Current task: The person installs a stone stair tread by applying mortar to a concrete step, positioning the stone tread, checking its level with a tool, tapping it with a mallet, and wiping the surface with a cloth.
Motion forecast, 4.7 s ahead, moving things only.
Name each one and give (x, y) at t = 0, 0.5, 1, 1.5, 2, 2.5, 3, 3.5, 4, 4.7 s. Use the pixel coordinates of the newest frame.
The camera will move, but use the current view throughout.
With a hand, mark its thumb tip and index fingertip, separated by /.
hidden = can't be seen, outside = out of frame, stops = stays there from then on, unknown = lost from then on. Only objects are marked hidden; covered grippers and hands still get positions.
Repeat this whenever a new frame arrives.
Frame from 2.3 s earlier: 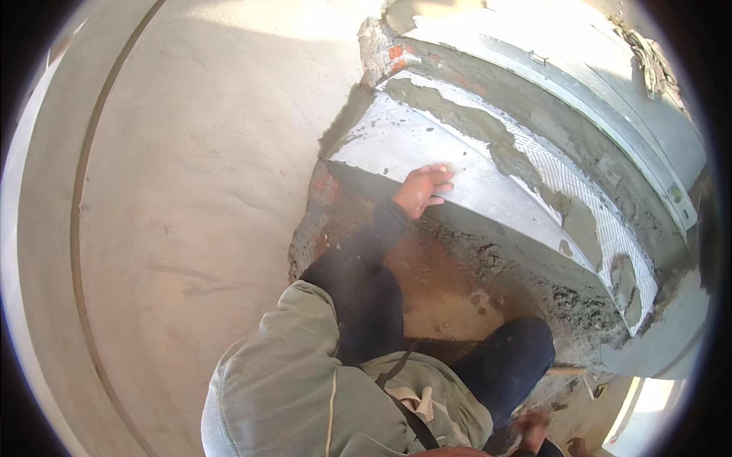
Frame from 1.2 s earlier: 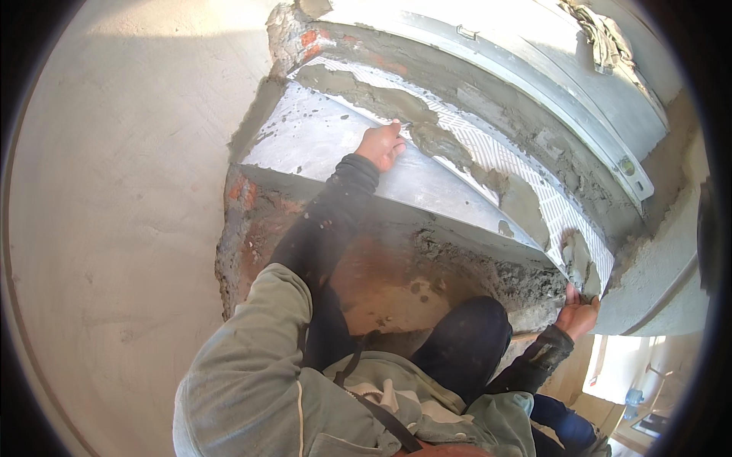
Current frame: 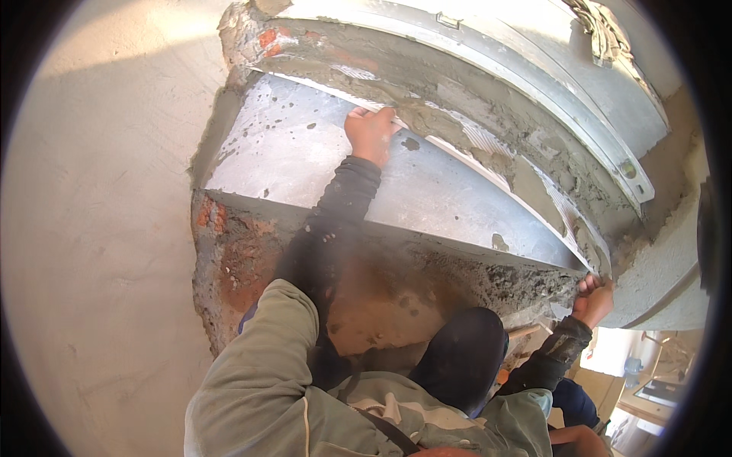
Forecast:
long grey stone riser tile: (452, 131) (450, 131) (443, 124) (465, 101) (474, 103) (502, 126) (505, 120) (472, 111) (457, 98) (482, 105)
left hand: (391, 109)/(381, 107) (394, 107)/(389, 93) (409, 99)/(400, 82) (428, 60)/(393, 61) (388, 38)/(344, 46) (394, 39)/(342, 42) (389, 31)/(335, 36) (384, 38)/(332, 39) (397, 36)/(339, 35) (400, 171)/(404, 151)
right hand: (607, 277)/(600, 273) (607, 275)/(599, 272) (621, 277)/(613, 275) (640, 243)/(628, 242) (617, 220)/(607, 236) (617, 233)/(622, 249) (618, 220)/(614, 236) (579, 173)/(583, 182) (535, 116)/(553, 117) (475, 358)/(502, 343)

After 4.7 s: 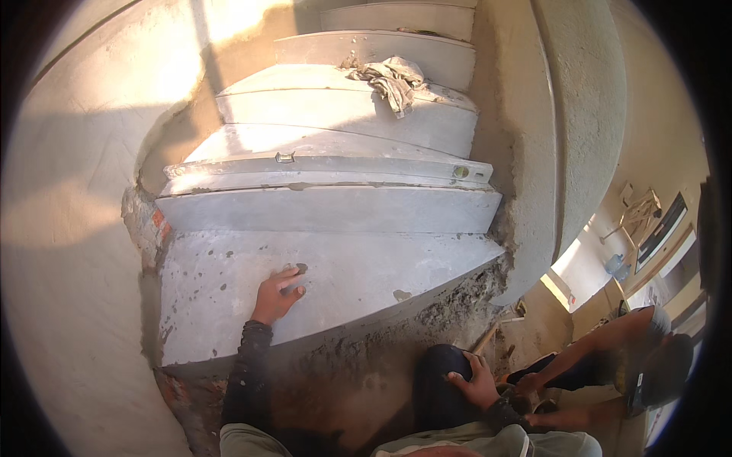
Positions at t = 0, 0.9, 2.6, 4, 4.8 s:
long grey stone riser tile: (326, 209) (326, 209) (326, 209) (341, 212) (323, 211)
rubber mallet with wooden handle: (488, 334) (488, 334) (472, 339) (394, 349) (394, 349)
left hand: (302, 288)/(297, 273) (273, 287)/(273, 267) (288, 309)/(284, 281) (236, 197)/(207, 209) (254, 190)/(212, 198)
right hand: (450, 377)/(464, 353) outside (522, 305)/(484, 307) (492, 207)/(500, 215) (517, 211)/(517, 218)

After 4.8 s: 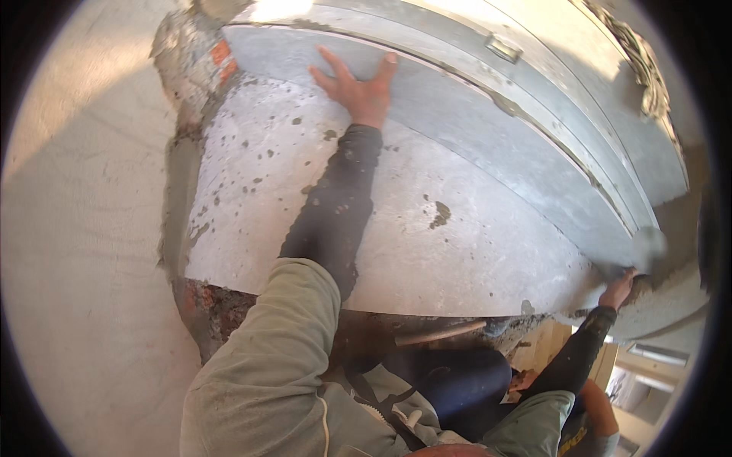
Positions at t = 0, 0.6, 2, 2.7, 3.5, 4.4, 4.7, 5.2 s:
rubber mallet with wooden handle: (467, 328) (467, 328) (480, 320) (524, 263) (568, 224) (550, 213) (538, 248) (523, 270)
left hand: (396, 60)/(317, 49) (393, 67)/(308, 54) (456, 103)/(366, 66) (461, 105)/(364, 69) (470, 105)/(370, 68) (476, 109)/(367, 68) (468, 105)/(365, 64) (457, 99)/(354, 61)
right hand: (635, 269)/(627, 266) (637, 257)/(631, 256) (473, 318)/(469, 325) (545, 273)/(570, 270) (566, 242)/(591, 241) (553, 231)/(580, 236) (546, 258)/(576, 246) (532, 284)/(560, 265)

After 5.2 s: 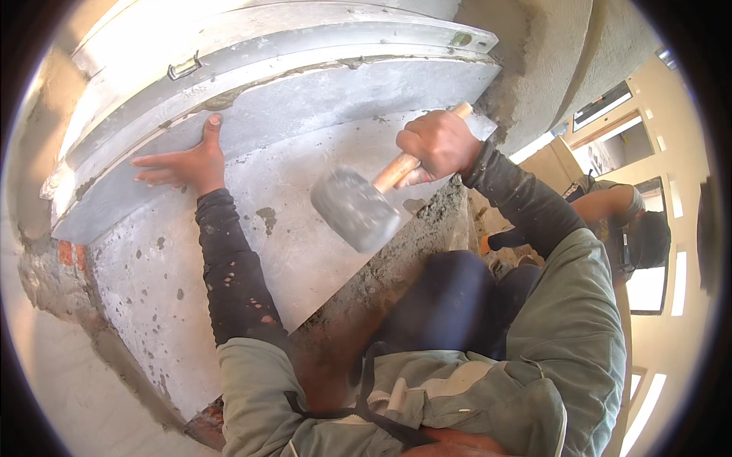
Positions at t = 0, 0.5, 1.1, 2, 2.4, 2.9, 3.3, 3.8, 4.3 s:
rubber mallet with wooden handle: (387, 182) (395, 151) (213, 291) (118, 274) (89, 233) (74, 269) (78, 223) (48, 211) (58, 231)
left hand: (221, 116)/(135, 166) (216, 116)/(137, 166) (222, 121)/(162, 173) (218, 109)/(181, 132) (201, 121)/(173, 132) (165, 132)/(161, 138) (222, 95)/(188, 120) (243, 89)/(234, 91) (254, 83)/(236, 87)
right hand: (398, 186)/(413, 147) (408, 156)/(429, 128) (228, 226)/(215, 213) (125, 247)/(122, 215) (113, 230)/(112, 200) (88, 261)/(99, 219) (96, 224)/(105, 192) (65, 219)/(91, 196) (62, 229)/(86, 207)

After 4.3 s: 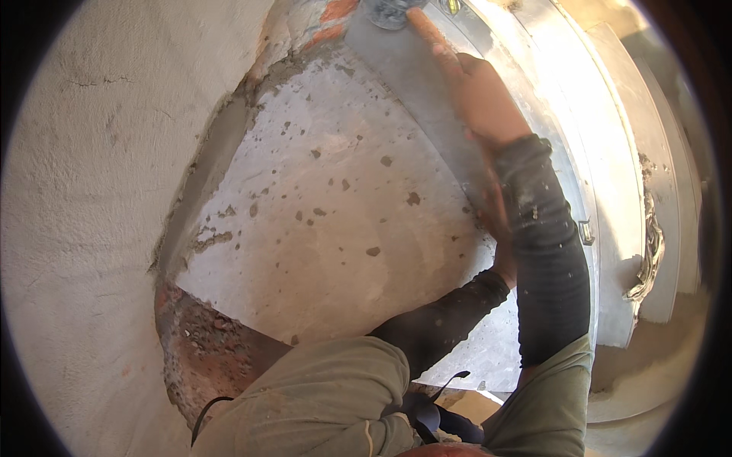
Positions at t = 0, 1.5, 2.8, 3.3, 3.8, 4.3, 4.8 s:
rubber mallet with wooden handle: (416, 19) (398, 129) (518, 352) (487, 345) (494, 359) (501, 343) (503, 321)
left hand: (553, 252)/(541, 221) (552, 242)/(501, 177) (547, 227)/(502, 150) (459, 104)/(392, 58) (396, 27)/(340, 2) (396, 35)/(355, 12) (394, 27)/(350, 4)
right hand: (435, 38)/(450, 78) (429, 198)/(466, 197) (514, 364)/(520, 370) (485, 364)/(497, 368) (492, 366)/(501, 369) (497, 353)/(503, 359) (503, 333)/(505, 338)

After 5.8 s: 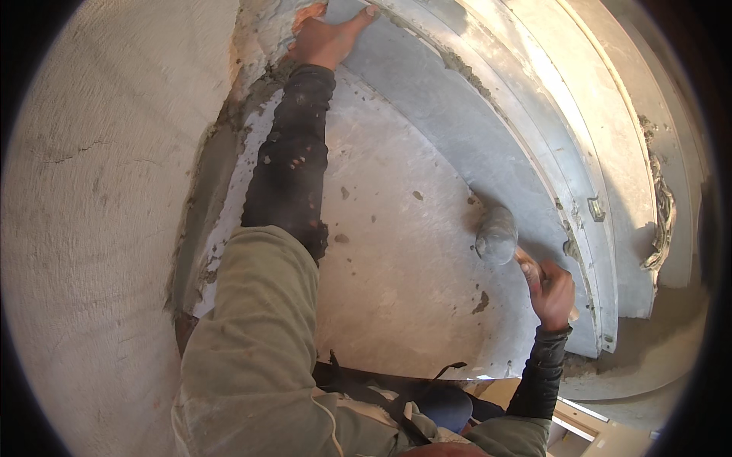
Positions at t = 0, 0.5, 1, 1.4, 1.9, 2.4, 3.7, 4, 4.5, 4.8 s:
rubber mallet with wooden handle: (514, 250) (514, 247) (512, 243) (512, 241) (508, 244) (493, 225) (524, 347) (552, 328) (503, 354) (495, 344)
left hand: (370, 17)/(322, 19) (373, 30)/(329, 29) (366, 30)/(323, 31) (376, 27)/(341, 21) (369, 30)/(317, 27) (417, 54)/(354, 34) (466, 134)/(405, 81) (527, 191)/(465, 140) (519, 185)/(460, 126) (514, 178)/(459, 124)
right hand: (524, 264)/(543, 280) (522, 261)/(544, 273) (521, 255)/(539, 266) (519, 250)/(538, 265) (514, 255)/(536, 270) (495, 249)/(521, 251) (523, 367)/(530, 370) (549, 340)/(556, 348) (511, 360)/(533, 350) (504, 349)/(526, 337)

